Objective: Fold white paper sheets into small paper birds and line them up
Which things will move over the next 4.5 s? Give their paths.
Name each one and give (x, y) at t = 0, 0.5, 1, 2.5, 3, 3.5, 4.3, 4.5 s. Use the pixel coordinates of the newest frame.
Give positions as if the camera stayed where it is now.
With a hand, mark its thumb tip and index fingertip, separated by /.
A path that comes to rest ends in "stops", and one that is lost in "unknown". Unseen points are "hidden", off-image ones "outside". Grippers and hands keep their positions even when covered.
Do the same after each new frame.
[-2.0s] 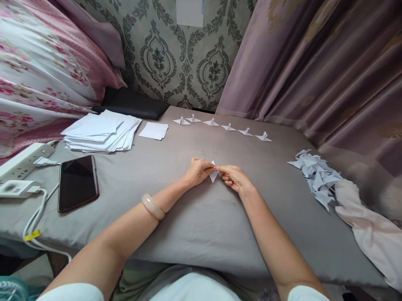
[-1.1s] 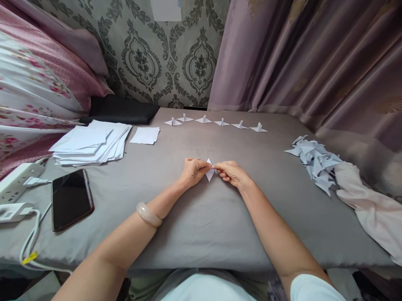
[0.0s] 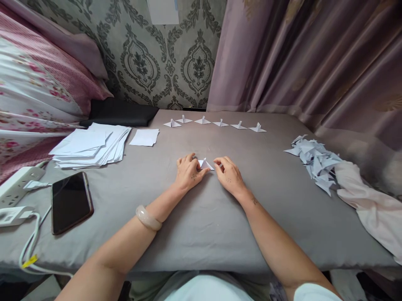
left hand: (206, 168)/(199, 170) (204, 170)/(205, 172) (202, 168)/(204, 165) stops
right hand: (217, 165)/(213, 163) (212, 169)/(211, 166) (209, 166)/(205, 167) (205, 165)/(207, 169) (206, 167)/(209, 168) (206, 166)/(209, 168) (209, 165)/(206, 161) (209, 164)/(206, 163)

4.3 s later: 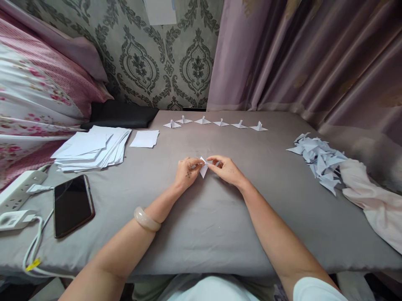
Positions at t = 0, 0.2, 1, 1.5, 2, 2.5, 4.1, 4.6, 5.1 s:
white paper bird: (203, 167) (203, 167) (203, 166) (192, 132) (195, 126) stops
white square paper sheet: (144, 139) (144, 139) (144, 139) (144, 139) (144, 139) (144, 139) (168, 137) (200, 164) (200, 162)
left hand: (203, 165)/(206, 165) (202, 164)/(206, 165) (200, 166)/(199, 167) (188, 131)/(187, 135) (194, 126)/(192, 128) (194, 126)/(192, 129) (163, 137)/(166, 141) (194, 156)/(192, 159) (193, 155)/(191, 159)
right hand: (209, 166)/(206, 162) (209, 165)/(206, 164) (216, 160)/(212, 155) (217, 161)/(212, 159) (216, 160)/(212, 160) (216, 160)/(212, 159) (217, 154)/(214, 155) (210, 162)/(209, 154) (206, 169)/(211, 149)

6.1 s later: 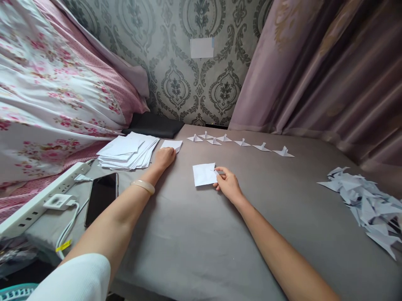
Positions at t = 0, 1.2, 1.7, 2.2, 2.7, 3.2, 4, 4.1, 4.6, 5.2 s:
white square paper sheet: (205, 174) (169, 149) (170, 150) (170, 150) (170, 150) (170, 150) hidden hidden hidden hidden
white square paper sheet: hidden (168, 135) (166, 132) (231, 188) (228, 189) (218, 183) (172, 150) (170, 149) stops
white square paper sheet: (172, 145) (167, 134) (167, 131) (233, 189) (231, 188) (247, 181) (236, 193) (235, 192) (238, 191) (233, 191)
left hand: (176, 151)/(174, 156) (164, 137)/(163, 140) (159, 131)/(163, 136) (218, 172)/(216, 179) (218, 183)/(216, 184) (211, 177)/(210, 177) (170, 151)/(172, 146) (173, 154)/(176, 151) (199, 185)/(212, 173) (221, 195)/(221, 198)
right hand: (218, 178)/(214, 171) (177, 154)/(180, 149) (218, 172)/(217, 169) (241, 186)/(240, 187) (241, 191)/(242, 184) (248, 187)/(246, 195) (247, 191)/(247, 181) (247, 192)/(246, 181) (247, 193)/(243, 188) (239, 211)/(237, 200)

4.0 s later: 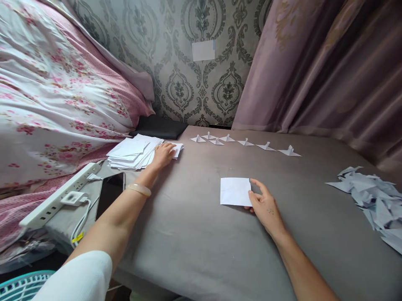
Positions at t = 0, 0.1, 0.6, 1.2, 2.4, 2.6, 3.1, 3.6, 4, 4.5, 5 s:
white square paper sheet: (236, 191) (235, 191) (235, 188) (231, 190) (229, 190) (229, 190) (233, 190) (237, 192) (227, 185) (229, 192) (229, 189)
left hand: (173, 152)/(175, 147) (176, 154)/(179, 152) (200, 184)/(213, 172) (222, 194)/(222, 197) (219, 189)/(213, 191) (215, 189)/(212, 185) (230, 198)/(229, 192) (230, 190)/(230, 191) (227, 184)/(222, 183) (218, 198)/(226, 194) (224, 189)/(222, 193)
right hand: (248, 191)/(249, 181) (248, 191)/(248, 181) (248, 192)/(244, 188) (240, 210)/(239, 200) (243, 192)/(247, 200) (244, 193)/(246, 194) (245, 198)/(234, 188) (240, 194)/(237, 192) (242, 195)/(245, 177) (236, 200)/(230, 197) (234, 191)/(234, 196)

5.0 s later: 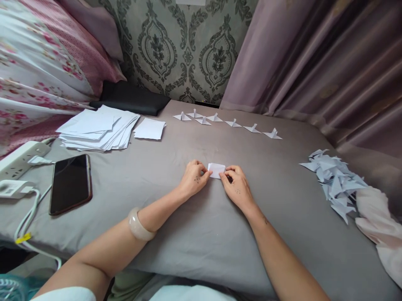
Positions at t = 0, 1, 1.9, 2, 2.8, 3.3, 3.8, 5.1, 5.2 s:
right hand: (221, 173)/(221, 178) (219, 172)/(222, 178) (226, 175)/(215, 168) (225, 176)/(215, 168) (218, 174)/(215, 174) (217, 170)/(217, 175) (216, 169)/(218, 175) (219, 170)/(220, 172) (219, 171)/(216, 172)

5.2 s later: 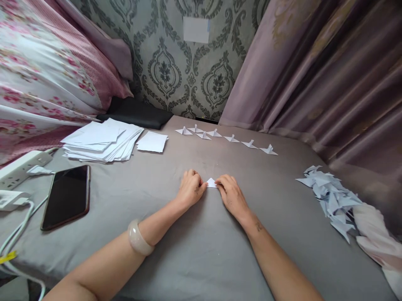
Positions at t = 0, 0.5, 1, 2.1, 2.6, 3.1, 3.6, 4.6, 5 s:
white square paper sheet: (211, 182) (209, 183) (209, 184) (210, 182) (213, 183) (219, 180) (218, 184) (219, 183) (219, 179)
left hand: (206, 182)/(201, 185) (205, 183)/(201, 184) (202, 183)/(201, 182) (203, 194)/(205, 194) (208, 186)/(209, 180) (212, 183)/(217, 183) (215, 184)/(214, 178) (223, 192)/(221, 176) (222, 188)/(218, 173)
right hand: (219, 184)/(216, 185) (215, 195)/(208, 188) (208, 198)/(204, 186) (220, 193)/(211, 190) (227, 186)/(221, 183) (225, 182)/(222, 181) (220, 189)/(218, 182) (225, 182)/(225, 178) (222, 187)/(221, 178)

